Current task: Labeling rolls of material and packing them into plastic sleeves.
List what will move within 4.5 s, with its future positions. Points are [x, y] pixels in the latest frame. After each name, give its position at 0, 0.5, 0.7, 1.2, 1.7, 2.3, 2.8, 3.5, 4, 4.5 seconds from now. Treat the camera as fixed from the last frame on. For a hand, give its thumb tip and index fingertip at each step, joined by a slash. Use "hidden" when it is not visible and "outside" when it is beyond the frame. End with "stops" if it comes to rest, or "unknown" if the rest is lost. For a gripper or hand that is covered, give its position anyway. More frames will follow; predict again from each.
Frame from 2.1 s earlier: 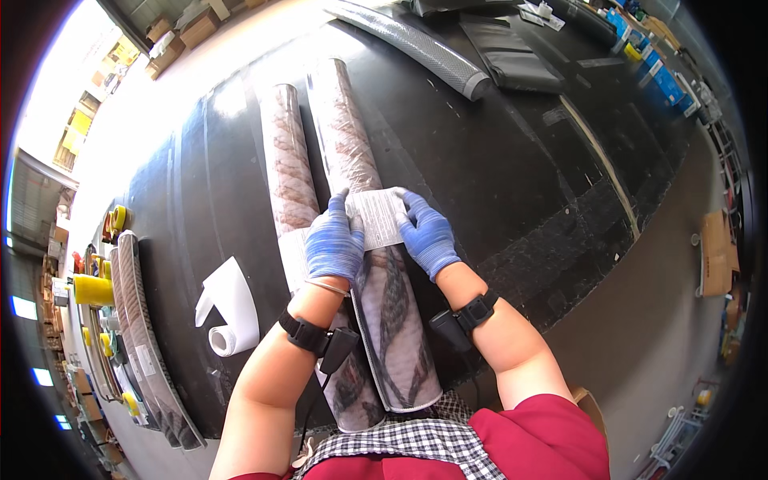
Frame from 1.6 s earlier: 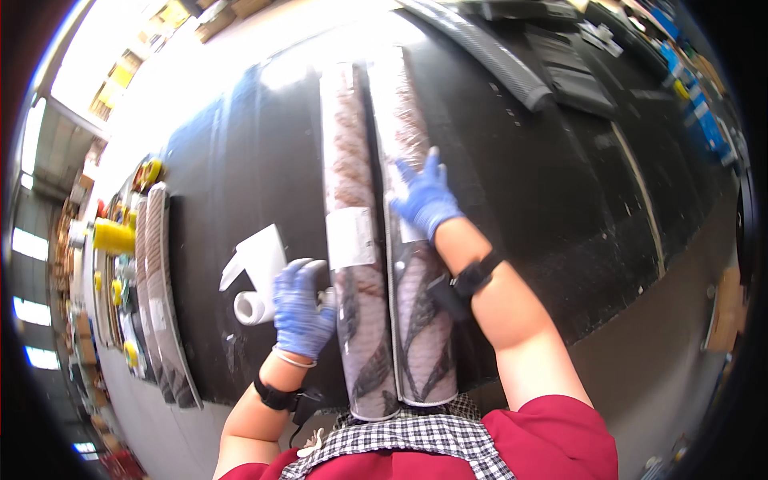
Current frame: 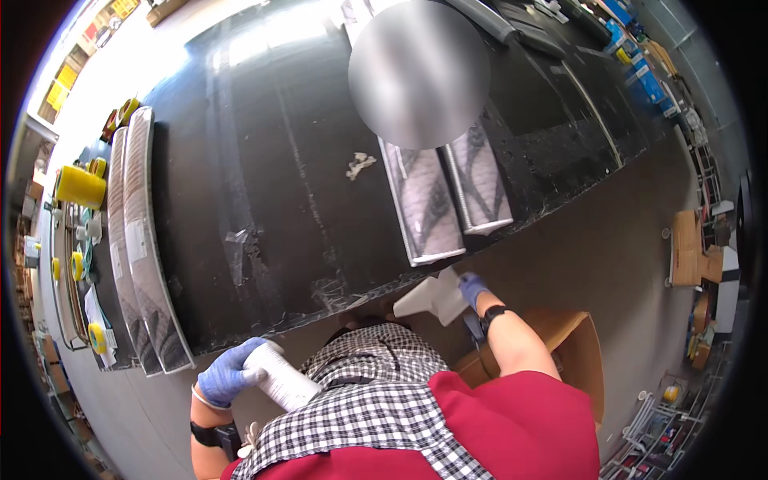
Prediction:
white label roll: [282, 378] [308, 350] [318, 351] [326, 349] [274, 353] [150, 422] [95, 260] [102, 218] stops
white backing paper strip: [432, 296] [527, 224] [555, 213] hidden hidden hidden hidden hidden hidden hidden
left hand: [266, 376]/[278, 353] [302, 343]/[302, 324] [314, 339]/[311, 319] [321, 337]/[315, 325] [261, 356]/[258, 338] [162, 433]/[149, 420] [118, 401]/[111, 392] [94, 336]/[89, 328] [89, 308]/[88, 299] [101, 344]/[97, 332]
right hand: [455, 283]/[456, 282] [544, 235]/[538, 228] [554, 221]/[550, 211] [498, 289]/[490, 285] [403, 330]/[398, 325] [159, 427]/[148, 423] [103, 264]/[96, 257] [99, 252]/[91, 238] [93, 293]/[92, 288] [115, 344]/[112, 333]

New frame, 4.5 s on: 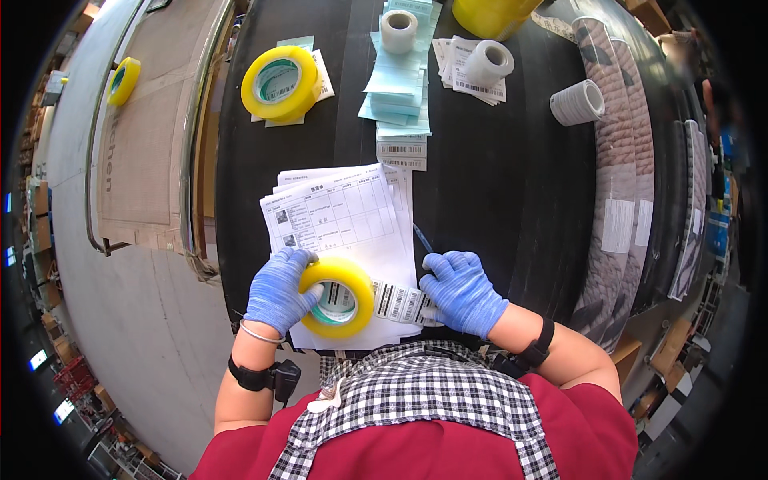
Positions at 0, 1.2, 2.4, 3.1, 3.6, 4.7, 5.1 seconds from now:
long barcode label strip: [397, 302] [459, 333] [425, 347] [413, 402] [399, 398] [407, 395] [387, 388]
left hand: [317, 292]/[310, 261] [434, 339]/[444, 338] [402, 347]/[404, 323] [420, 380]/[419, 361] [408, 371]/[409, 359] [400, 353]/[402, 349] [393, 340]/[388, 327]
right hand: [427, 310]/[429, 286] [495, 368]/[481, 323] [468, 362]/[449, 330] [437, 382]/[433, 369] [430, 369]/[422, 359] [420, 362]/[419, 351] [409, 358]/[407, 334]

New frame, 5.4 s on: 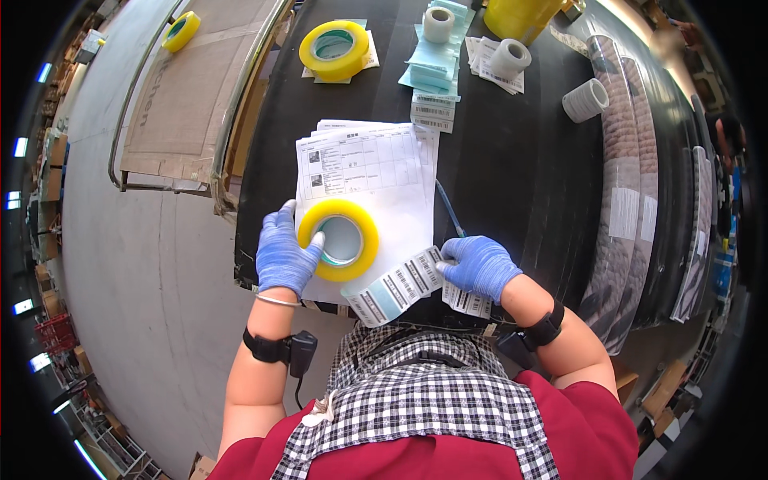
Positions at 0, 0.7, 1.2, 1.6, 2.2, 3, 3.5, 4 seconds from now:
yellow tape roll: [338, 240] [347, 252] stops
long barcode label strip: [394, 288] [404, 237] stops
short barcode label sheet: [467, 299] [446, 262] [399, 234] [369, 231] [371, 226] [370, 230] [368, 226] [365, 225]
blue pen: [449, 209] [449, 209] [449, 204] [449, 201] [413, 202] [407, 211] [455, 162] [448, 166]
left hand: [313, 232]/[294, 209] [324, 241]/[312, 214] [385, 235]/[389, 227] [354, 223]/[361, 223] [347, 222]/[358, 229] [346, 227]/[356, 229] [342, 218]/[353, 228] [339, 215]/[351, 224]
right hand: [438, 266]/[447, 262] [447, 235]/[450, 205] [430, 217]/[441, 188] [460, 216]/[451, 200] [396, 204]/[382, 203] [382, 223]/[373, 207] [420, 157]/[424, 151] [414, 155]/[419, 149]

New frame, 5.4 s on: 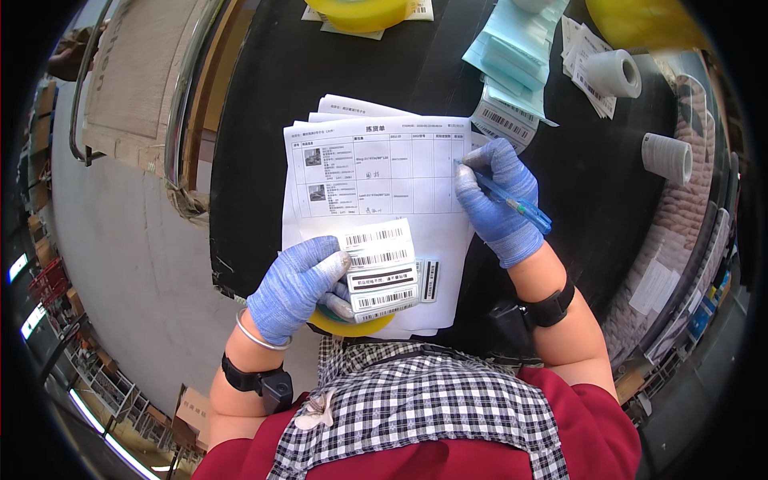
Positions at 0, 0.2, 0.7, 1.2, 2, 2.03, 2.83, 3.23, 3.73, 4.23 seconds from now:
short barcode label sheet: [379, 269] [382, 268] [382, 268] [450, 280] [601, 382] [602, 383] [613, 318] [615, 343] stops
blue pen: [505, 196] [508, 196] [511, 204] [502, 237] stops
small barcode sticker: hidden hidden hidden hidden hidden hidden [668, 320] [673, 249] [669, 248] [674, 252]
left hand: [346, 253]/[358, 251] [347, 256]/[361, 256] [347, 257]/[362, 258] [416, 276]/[426, 261] [596, 388]/[599, 370] [598, 390]/[602, 372] [614, 320]/[608, 315] [605, 347]/[613, 339] stops
right hand: [462, 169]/[469, 165] [465, 169]/[472, 164] [470, 174]/[480, 169] [482, 317]/[492, 279] [603, 393]/[615, 372] [604, 394]/[614, 371] [662, 303]/[661, 292] [664, 240]/[665, 226] [661, 237]/[665, 226] [657, 243]/[673, 228]

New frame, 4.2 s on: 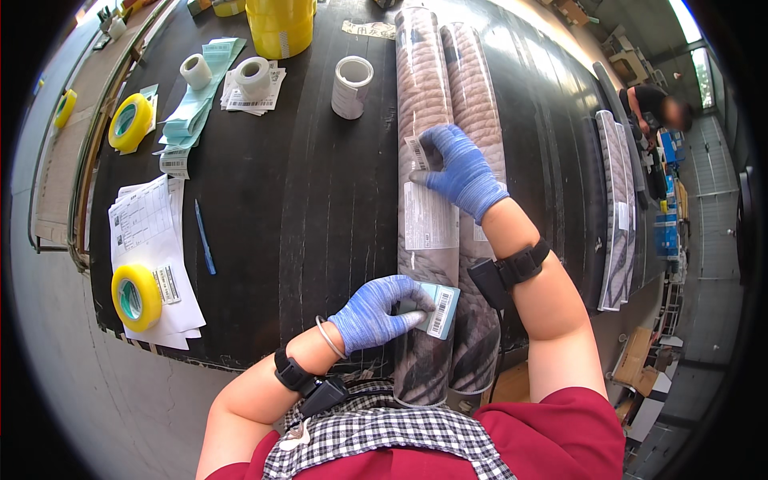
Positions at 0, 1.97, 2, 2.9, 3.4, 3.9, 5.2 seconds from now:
short barcode label sheet: [434, 310] [419, 276] [419, 276] [415, 278] [414, 279] [414, 281] [365, 362]
small barcode sticker: hidden [442, 280] [442, 280] [502, 161] [491, 160] [486, 168] hidden
left hand: [422, 318]/[428, 306] [434, 289]/[427, 268] [435, 289]/[427, 268] [422, 289]/[413, 269] [420, 290]/[409, 268] [421, 290]/[411, 271] [308, 358]/[329, 314]
right hand: [416, 170]/[420, 139] [437, 297]/[444, 281] [437, 296]/[445, 281] [501, 167]/[502, 159] [493, 166]/[494, 154] [485, 175]/[491, 162] [380, 382]/[379, 358]

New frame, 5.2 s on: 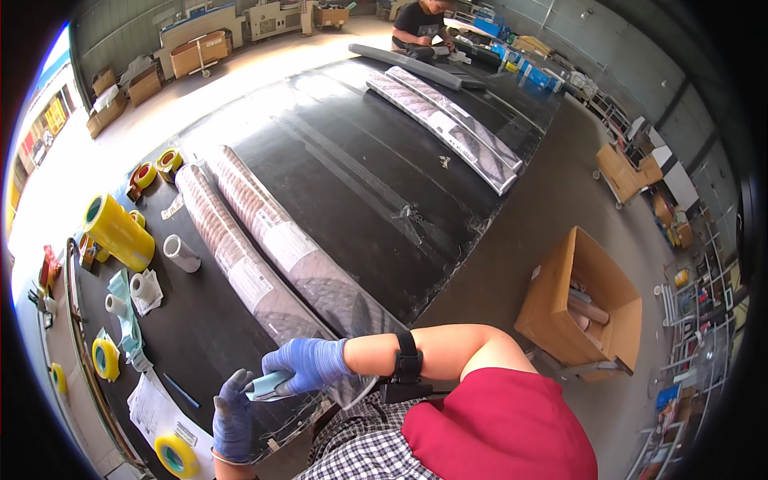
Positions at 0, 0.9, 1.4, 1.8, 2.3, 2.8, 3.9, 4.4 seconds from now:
short barcode label sheet: [269, 385] [174, 430] [176, 420] [170, 427] [168, 431] stops
blue pen: [181, 391] [181, 391] [181, 391] [181, 391] [174, 392] [151, 388] stops
left hand: [224, 395]/[238, 373] [165, 443]/[173, 440] [170, 437]/[177, 436] [169, 441]/[175, 437] [166, 444]/[172, 440] stops
right hand: [283, 391]/[273, 378] [172, 429]/[180, 424] [173, 414]/[179, 407] [173, 385]/[167, 364] [176, 381]/[173, 386] [153, 392]/[162, 387] [170, 394]/[169, 389] [175, 384]/[167, 381]

